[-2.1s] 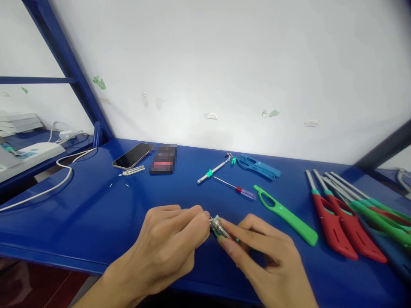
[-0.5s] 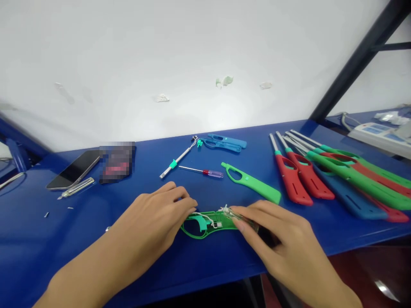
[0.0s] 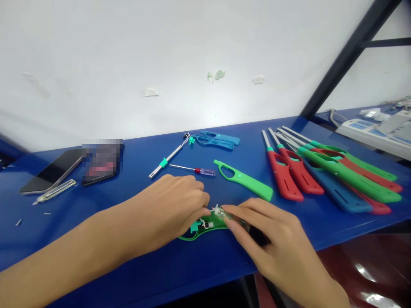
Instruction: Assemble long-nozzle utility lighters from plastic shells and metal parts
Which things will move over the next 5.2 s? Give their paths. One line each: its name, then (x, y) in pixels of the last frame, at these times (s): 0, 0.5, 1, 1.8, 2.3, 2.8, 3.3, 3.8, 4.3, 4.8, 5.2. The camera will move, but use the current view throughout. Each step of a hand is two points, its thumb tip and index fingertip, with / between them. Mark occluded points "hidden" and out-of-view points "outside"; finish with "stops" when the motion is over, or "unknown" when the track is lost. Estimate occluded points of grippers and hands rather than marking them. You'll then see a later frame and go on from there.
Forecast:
green lighter body with metal nozzle: (200, 226) (200, 226) (200, 226) (200, 226) (199, 228) (197, 229) (196, 229) (193, 231) stops
clear gas tank with valve: (237, 221) (240, 221) (239, 221) (234, 218) (234, 217) (226, 210) (222, 212) (217, 214) stops
left hand: (201, 207)/(194, 219) (191, 212)/(202, 223) (188, 230)/(200, 231) (196, 206)/(201, 214) (195, 209)/(207, 213) (196, 210)/(204, 213) (198, 212)/(205, 215) (194, 212)/(196, 213) (191, 212)/(191, 216) (192, 213)/(184, 218) (192, 213)/(182, 219)
right hand: (229, 219)/(219, 214) (230, 219)/(219, 213) (231, 218)/(219, 212) (229, 218)/(218, 214) (231, 217)/(220, 215) (228, 210)/(216, 207) (225, 212)/(212, 209) (228, 210)/(211, 209) (233, 212)/(211, 210) (235, 217)/(210, 211) (237, 217)/(210, 211)

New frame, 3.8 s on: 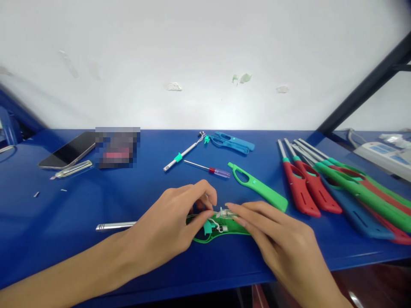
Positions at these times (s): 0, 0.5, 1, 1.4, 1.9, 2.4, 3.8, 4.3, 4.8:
left hand: (208, 210)/(212, 211) (206, 210)/(207, 213) (206, 211)/(201, 214) (207, 211)/(198, 215) (207, 211)/(197, 218) (205, 212)/(200, 214) (200, 211)/(197, 215) (200, 207)/(212, 211) (184, 220)/(199, 218)
right hand: (246, 214)/(226, 210) (252, 217)/(227, 211) (253, 222)/(226, 212) (254, 222)/(226, 212) (256, 222)/(225, 212) (251, 226)/(226, 211) (247, 226)/(224, 214) unknown

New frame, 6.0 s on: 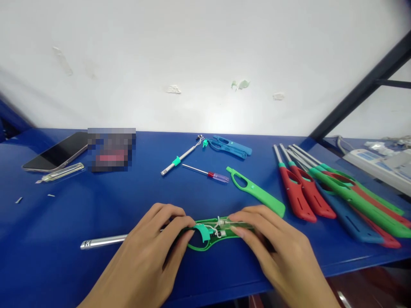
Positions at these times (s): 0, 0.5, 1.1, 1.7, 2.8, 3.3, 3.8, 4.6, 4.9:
clear gas tank with valve: (236, 225) (237, 224) (235, 227) (237, 227) (238, 229) (238, 230) (237, 229) (234, 234) (233, 232)
left hand: (187, 228)/(199, 228) (189, 225)/(200, 228) (182, 232)/(196, 233) (183, 238)/(202, 227) (206, 250)/(221, 230) (205, 246)/(221, 229) (196, 239)/(211, 238) (207, 245)/(203, 243) (203, 248)/(209, 241)
right hand: (240, 225)/(229, 224) (242, 222)/(229, 223) (243, 223)/(230, 222) (236, 229)/(227, 225) (236, 229)/(225, 227) (237, 229)/(224, 228) (237, 229)/(224, 227) (232, 238)/(224, 225) (231, 236)/(221, 230)

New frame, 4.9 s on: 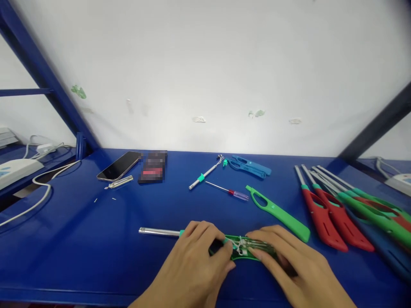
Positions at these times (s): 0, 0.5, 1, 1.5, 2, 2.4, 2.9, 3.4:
clear gas tank with valve: (256, 245) (256, 247) (252, 241) (252, 244) (251, 249) (250, 252) (252, 248) (254, 243)
left hand: (229, 255)/(233, 251) (208, 230)/(218, 232) (208, 230)/(217, 236) (204, 231)/(216, 239) stops
right hand: (254, 247)/(244, 242) (250, 253)/(249, 238) (222, 252)/(223, 232) (226, 251)/(222, 240) (227, 255)/(225, 241) (230, 256)/(225, 242) (230, 256)/(224, 242) (237, 251)/(230, 247)

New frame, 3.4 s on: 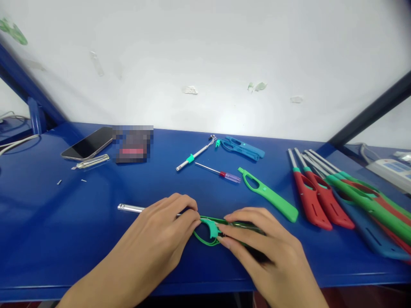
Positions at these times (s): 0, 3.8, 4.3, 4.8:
green shell cover: (270, 195) (270, 195) (274, 197) (260, 216)
tiny white plastic piece: (73, 168) hidden hidden (66, 177)
right hand: (224, 235)/(217, 232) (277, 220)/(270, 217) (278, 204)/(275, 186) (275, 242)/(278, 200)

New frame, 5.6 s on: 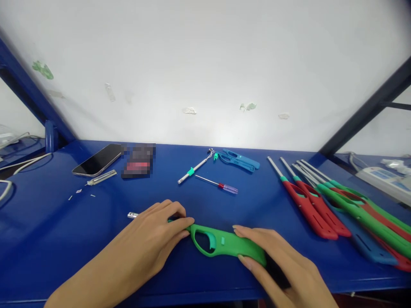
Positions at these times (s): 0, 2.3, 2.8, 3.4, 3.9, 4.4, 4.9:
small silver screw: (70, 198) (70, 198) (67, 202) (74, 192) (117, 195) (113, 200) (113, 214)
left hand: (184, 226)/(197, 224) (69, 188)/(66, 202) (82, 195)/(79, 186) (84, 191)/(82, 195) (114, 194)/(108, 198) (116, 196)/(113, 203) (116, 196)/(121, 199)

